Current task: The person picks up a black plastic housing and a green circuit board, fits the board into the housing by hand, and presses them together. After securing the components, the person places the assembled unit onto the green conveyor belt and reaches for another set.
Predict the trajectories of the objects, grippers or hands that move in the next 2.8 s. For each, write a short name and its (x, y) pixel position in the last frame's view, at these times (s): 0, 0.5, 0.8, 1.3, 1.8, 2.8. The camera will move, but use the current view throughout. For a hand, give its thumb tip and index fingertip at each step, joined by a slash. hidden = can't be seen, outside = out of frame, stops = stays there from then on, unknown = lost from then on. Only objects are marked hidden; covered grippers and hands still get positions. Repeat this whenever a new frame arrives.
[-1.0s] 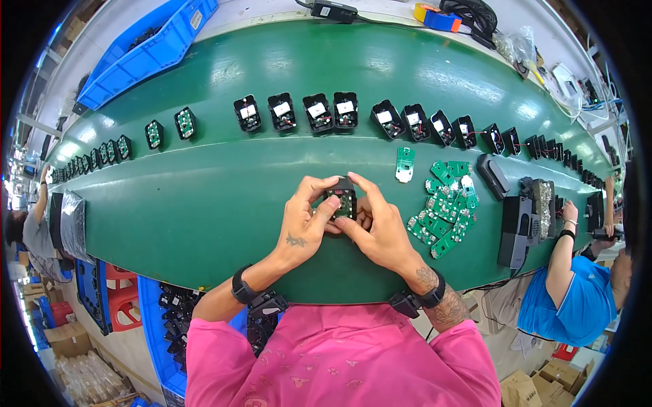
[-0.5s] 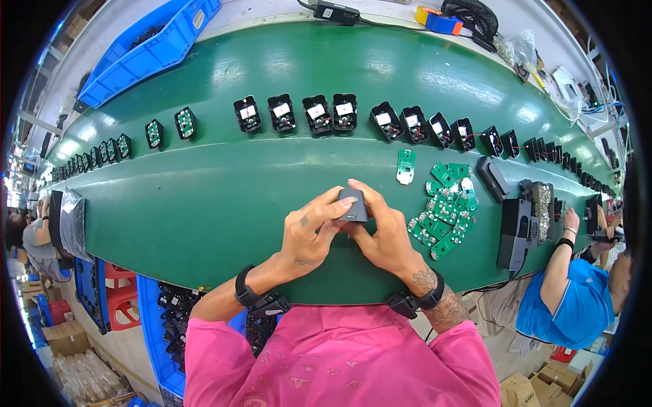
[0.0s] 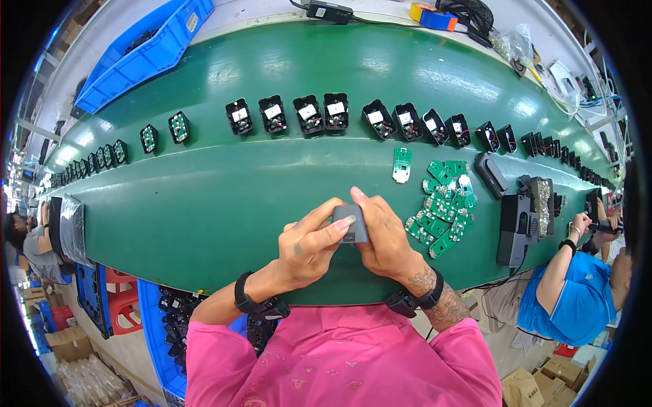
black housing with green circuit board fitted: (350, 224) (337, 206) (242, 151) (206, 119) (211, 113) (211, 113)
black plastic housing with white label: (239, 116) (239, 116) (239, 116) (239, 116) (247, 113) (369, 228)
green circuit board with white end: (401, 165) (401, 165) (401, 165) (401, 165) (408, 177) (378, 196)
left hand: (344, 235)/(348, 221) (330, 214)/(327, 198) (235, 147)/(243, 146) (199, 117)/(197, 108) (255, 133)/(239, 96) (377, 226)/(381, 219)
right hand: (352, 231)/(355, 186) (348, 225)/(354, 185) (398, 189)/(400, 175) (411, 182)/(433, 160) (408, 182)/(415, 168) (387, 202)/(390, 195)

